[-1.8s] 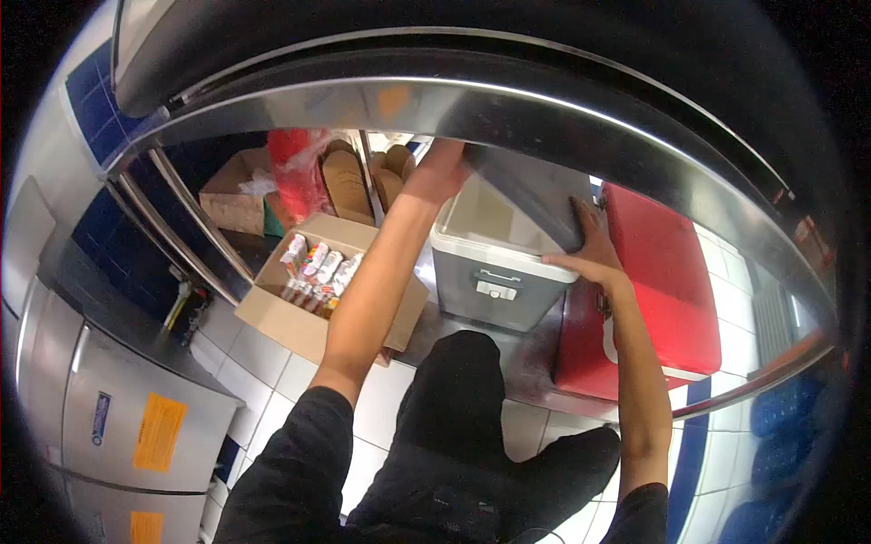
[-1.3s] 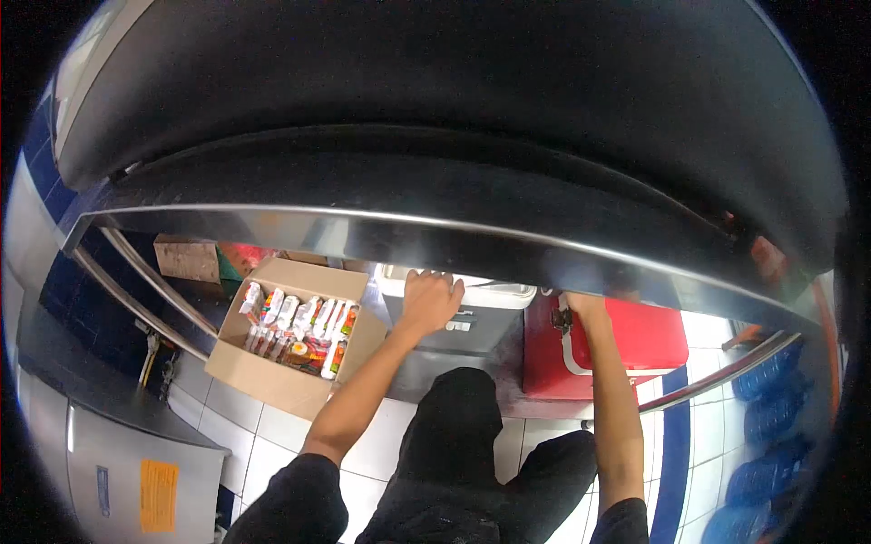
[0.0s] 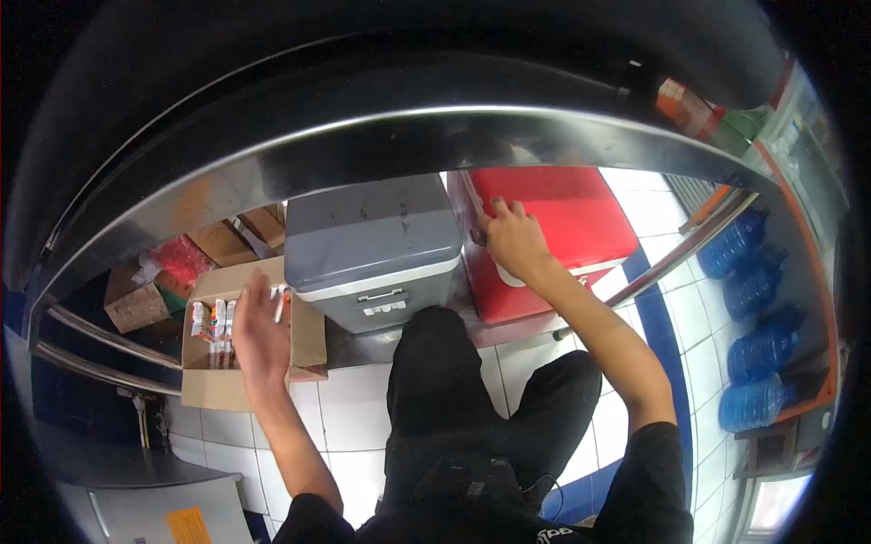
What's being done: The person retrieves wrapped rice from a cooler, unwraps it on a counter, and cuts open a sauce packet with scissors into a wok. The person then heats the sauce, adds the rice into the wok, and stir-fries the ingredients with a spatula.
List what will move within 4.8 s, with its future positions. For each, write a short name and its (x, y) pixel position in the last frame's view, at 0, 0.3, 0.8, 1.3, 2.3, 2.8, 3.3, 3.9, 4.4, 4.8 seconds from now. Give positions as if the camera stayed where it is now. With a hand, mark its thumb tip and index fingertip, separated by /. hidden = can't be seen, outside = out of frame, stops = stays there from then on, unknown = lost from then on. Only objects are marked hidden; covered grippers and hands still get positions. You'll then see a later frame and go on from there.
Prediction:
red cooler lid: (551, 218) (559, 220) (549, 213) (586, 213) (667, 217) stops
paper-wrapped rice portion: hidden hidden hidden hidden hidden hidden (441, 280) (338, 424) (450, 312) (377, 358)
paper-wrapped rice portion: hidden hidden hidden hidden hidden hidden hidden hidden (494, 287) (421, 332)
left hand: (242, 291)/(262, 271) (423, 289)/(420, 265) (491, 300)/(485, 276) (554, 308)/(542, 264) (544, 292)/(536, 276) (545, 290)/(537, 276) (445, 287)/(455, 262) (324, 428)/(338, 397) (423, 298)/(470, 267) (336, 366)/(392, 319)
right hand: (495, 233)/(491, 224) (494, 226)/(486, 200) (496, 252)/(484, 223) (541, 160)/(536, 132) (558, 195)/(564, 187) (562, 169)/(569, 161) (504, 154)/(508, 140) (514, 193)/(523, 187) (511, 250)/(534, 229) (627, 140)/(654, 142)

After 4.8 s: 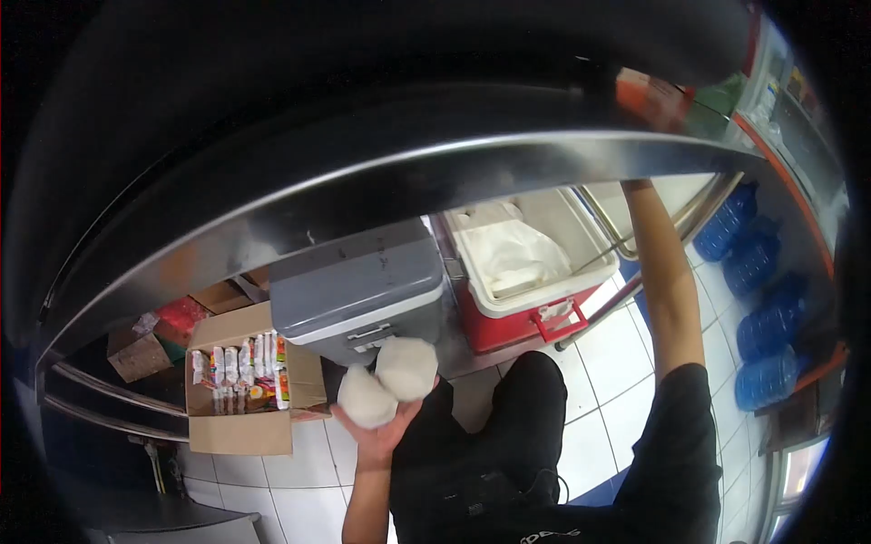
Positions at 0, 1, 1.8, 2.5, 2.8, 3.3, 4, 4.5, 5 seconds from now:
red cooler lid: (653, 211) (647, 205) (554, 247) (591, 254) stops
paper-wrapped rice portion: (366, 397) (328, 456) (414, 403) hidden hidden hidden hidden hidden hidden
paper-wrapped rice portion: (407, 367) (359, 430) (456, 393) hidden hidden hidden hidden hidden hidden
left hand: (325, 409)/(378, 356) (300, 464)/(336, 421) (380, 406)/(424, 380) unknown
right hand: (601, 139)/(629, 136) (688, 157)/(718, 168) (538, 298)/(563, 237) unknown

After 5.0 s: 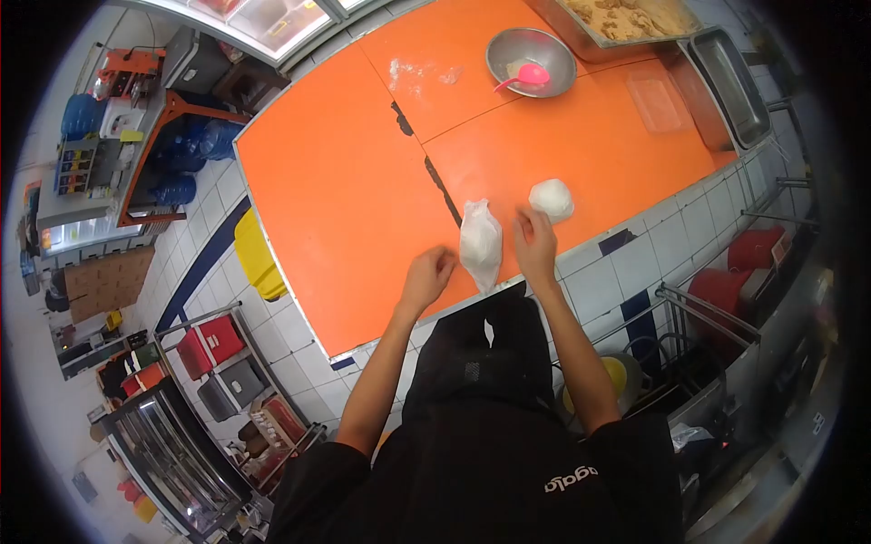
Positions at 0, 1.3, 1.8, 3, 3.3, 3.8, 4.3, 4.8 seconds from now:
paper-wrapped rice portion: (480, 245) (479, 242) (478, 229) (470, 243) (475, 244) (464, 225) (465, 227) (466, 241)
left hand: (455, 260)/(451, 257) (454, 260)/(445, 248) (475, 258)/(475, 254) (452, 240)/(452, 240) (417, 249)/(424, 250) (470, 247)/(472, 241) (460, 242)/(453, 237) (415, 263)/(409, 260)
right hand: (514, 223)/(517, 216) (498, 263)/(508, 264) (486, 257)/(486, 254) (485, 229)/(485, 225) (521, 235)/(522, 235) (480, 252)/(478, 247) (472, 240)/(471, 238) (508, 250)/(513, 246)

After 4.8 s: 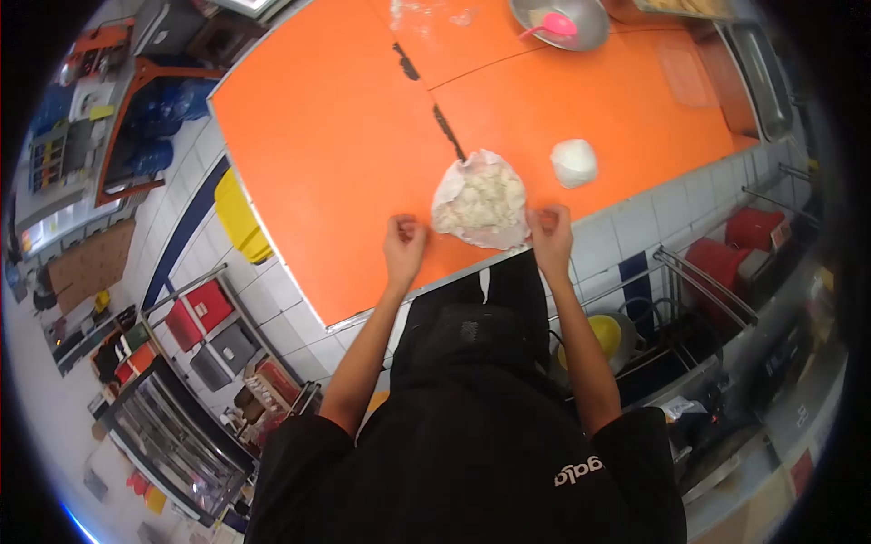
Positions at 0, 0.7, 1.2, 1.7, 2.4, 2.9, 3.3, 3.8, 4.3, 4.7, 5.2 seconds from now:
paper-wrapped rice portion: (574, 163) (574, 163) (574, 163) (574, 163) (565, 172) (562, 183) (583, 169) (586, 161) (593, 142) (588, 150) (593, 150)
left hand: (422, 224)/(414, 221) (418, 224)/(414, 211) (467, 190)/(470, 195) (371, 184)/(373, 177) (577, 163)/(577, 164) (576, 187)/(552, 178) (601, 172)/(586, 162) (582, 140)/(576, 149) (598, 166)/(586, 158) (557, 146)/(550, 142) (592, 138)/(588, 138)
right hand: (530, 214)/(534, 210) (530, 219)/(536, 216) (486, 194)/(490, 192) (563, 175)/(567, 166) (604, 179)/(589, 162) (604, 184)/(602, 168) (612, 177)/(603, 170) (637, 162)/(615, 158) (607, 164)/(607, 166) (626, 173)/(627, 174) (614, 147)/(610, 140)

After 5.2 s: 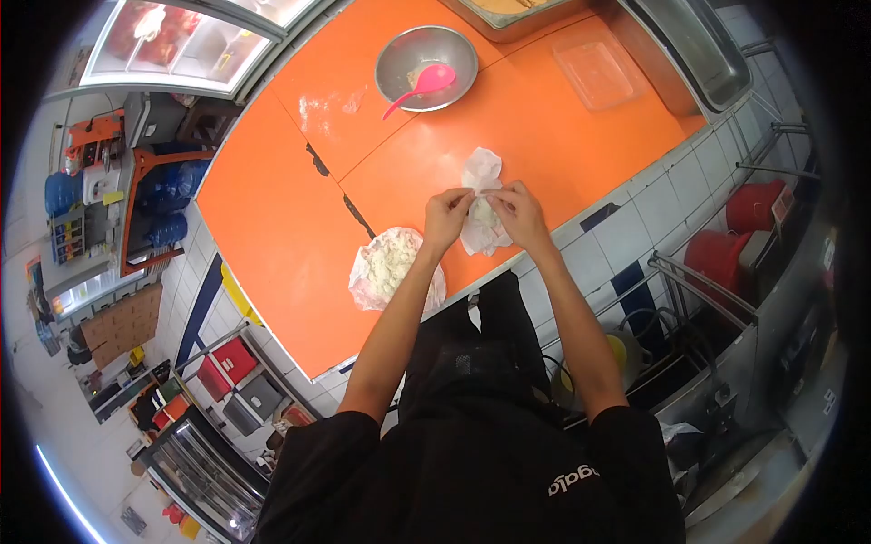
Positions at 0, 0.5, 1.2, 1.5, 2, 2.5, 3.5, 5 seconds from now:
clear plastic bag of fried food: (678, 432) (678, 432) (678, 432) (678, 432) (678, 432) (678, 432) (678, 432) (652, 445)
left hand: (472, 196)/(473, 195) (452, 218)/(444, 214) (437, 213)/(437, 209) (444, 192)/(445, 194) (436, 197)/(438, 201) (443, 200)/(449, 203) (384, 184)/(384, 169) (752, 372)/(752, 361)
right hand: (492, 201)/(490, 193) (507, 214)/(524, 221) (527, 218)/(530, 217) (516, 183)/(522, 182) (529, 208)/(546, 200) (505, 193)/(505, 201) (565, 297)/(561, 305) (643, 464)/(630, 453)

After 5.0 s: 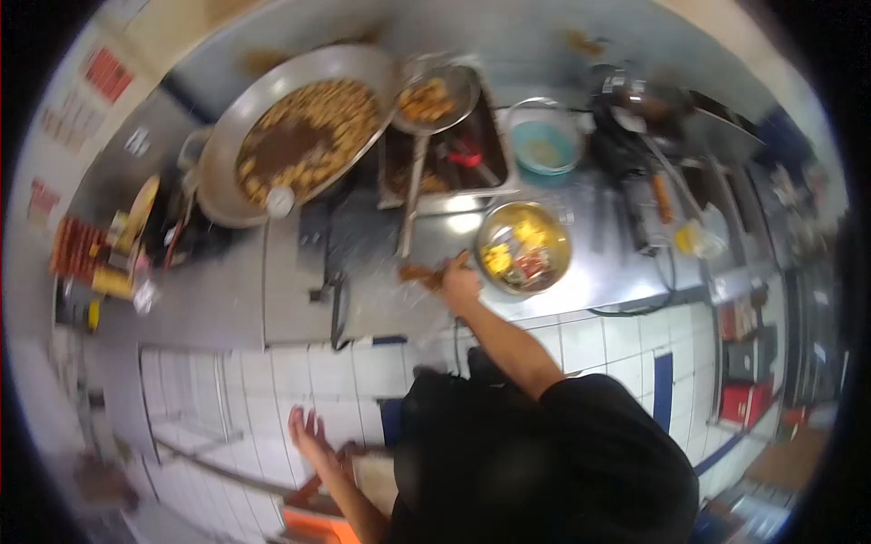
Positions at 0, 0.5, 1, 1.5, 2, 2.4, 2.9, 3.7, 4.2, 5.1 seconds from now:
clear plastic bag of fried food: (429, 279) (462, 316) (751, 282) (699, 129) (697, 118) (682, 98) (683, 101) (695, 128) stops
left hand: (298, 416)/(294, 408) (311, 364)/(312, 359) (385, 390)/(385, 389) (477, 388)/(477, 388) (506, 395)/(501, 397) (530, 394)/(527, 394) (521, 393)/(517, 394) (491, 404)/(485, 403) (522, 439)/(517, 438) (477, 386)/(478, 388)
right hand: (447, 258)/(460, 271) (501, 280)/(488, 277) (743, 255)/(743, 250) (696, 135)/(696, 134) (654, 117)/(640, 113) (651, 120)/(649, 121) (646, 118)/(649, 116) (651, 111)/(654, 105) (648, 121)/(648, 118) (695, 60)/(694, 61)

